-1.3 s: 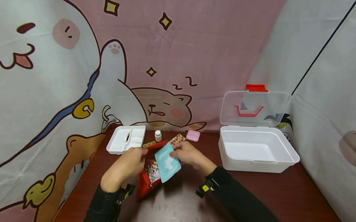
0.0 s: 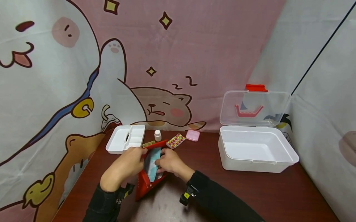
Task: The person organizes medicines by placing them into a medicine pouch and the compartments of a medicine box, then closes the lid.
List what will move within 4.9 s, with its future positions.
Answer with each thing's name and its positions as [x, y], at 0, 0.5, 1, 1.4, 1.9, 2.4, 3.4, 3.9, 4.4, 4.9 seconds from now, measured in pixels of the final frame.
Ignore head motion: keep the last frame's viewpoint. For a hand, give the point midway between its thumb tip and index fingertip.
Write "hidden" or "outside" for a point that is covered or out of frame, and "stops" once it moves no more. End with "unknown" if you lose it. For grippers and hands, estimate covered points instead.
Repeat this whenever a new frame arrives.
blister pack of red and yellow capsules: [176, 141] [176, 141] [176, 141] [175, 142] [174, 142] [173, 144] [176, 151] [180, 145] [170, 158] [156, 162]
right hand: [157, 161] [163, 157] [177, 145] [182, 146] [180, 144] [178, 145] [181, 152] [182, 144] [173, 156] [158, 161]

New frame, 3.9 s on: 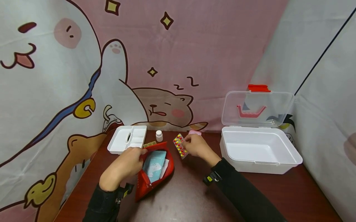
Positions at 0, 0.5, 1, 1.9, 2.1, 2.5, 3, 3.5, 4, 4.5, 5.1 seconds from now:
red zippered medicine pouch: [155, 170] [154, 170] [153, 170] [152, 171] [152, 171] [154, 170] [155, 170] [154, 169] [154, 168] [157, 166] [165, 160]
light blue flat packet: [155, 166] [155, 166] [155, 166] [155, 166] [155, 166] [155, 166] [155, 166] [155, 166] [157, 168] [159, 166] [169, 160]
blister pack of red and yellow capsules: [181, 146] [172, 159] [157, 163] [150, 163] [150, 165] [151, 165] [151, 165] [151, 165] [151, 165] [156, 165] [166, 160]
left hand: [146, 156] [147, 156] [147, 156] [147, 157] [147, 157] [147, 157] [147, 157] [147, 157] [148, 157] [152, 154] [163, 149]
right hand: [184, 144] [175, 157] [160, 162] [154, 165] [157, 162] [170, 156] [174, 172] [173, 173] [171, 170] [172, 165] [180, 157]

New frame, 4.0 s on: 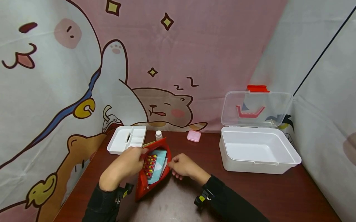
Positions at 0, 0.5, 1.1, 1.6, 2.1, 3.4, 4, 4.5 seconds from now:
red zippered medicine pouch: [154, 168] [157, 166] [165, 160] [169, 158] [169, 159] [172, 157] stops
light blue flat packet: [159, 166] [161, 165] [171, 159] [173, 154] [173, 154] [180, 154] [182, 153] [183, 151]
blister pack of red and yellow capsules: [151, 165] [156, 165] [166, 160] hidden hidden [171, 155] stops
left hand: [148, 157] [152, 154] [163, 149] [170, 145] [167, 151] [171, 178] [172, 178] [168, 181]
right hand: [171, 170] [172, 165] [179, 157] [180, 152] [179, 156] [171, 181] [173, 179] [177, 168]

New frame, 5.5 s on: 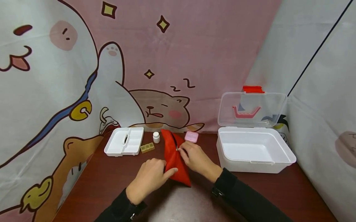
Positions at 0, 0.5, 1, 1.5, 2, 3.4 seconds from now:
red zippered medicine pouch: [175, 158] [173, 157] [173, 157] [169, 156] [170, 156] [202, 138]
left hand: [171, 174] [166, 170] [162, 173] [154, 167] [162, 170] [182, 140]
right hand: [180, 152] [183, 150] [190, 135] [190, 136] [189, 139] [229, 134]

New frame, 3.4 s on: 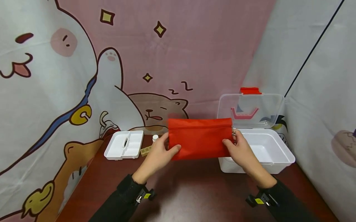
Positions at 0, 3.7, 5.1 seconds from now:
red zippered medicine pouch: [200, 139] [251, 154] [248, 152]
left hand: [181, 142] [249, 146] [183, 160]

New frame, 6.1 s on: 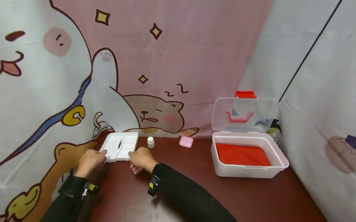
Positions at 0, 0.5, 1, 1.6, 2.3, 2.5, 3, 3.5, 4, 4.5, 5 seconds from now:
white compartment tray: [119, 146] [119, 146] [119, 145] [118, 146] [133, 132] [144, 133] [175, 150] [185, 164] [184, 168] [182, 169] [179, 171]
left hand: [105, 158] [102, 161] [99, 160] [97, 161] [111, 151] [124, 152] [157, 166] [165, 180] [165, 185] [163, 187] [161, 179]
right hand: [131, 161] [128, 162] [129, 161] [131, 161] [149, 152] [164, 153] [196, 171] [207, 186] [207, 190] [205, 191] [203, 185]

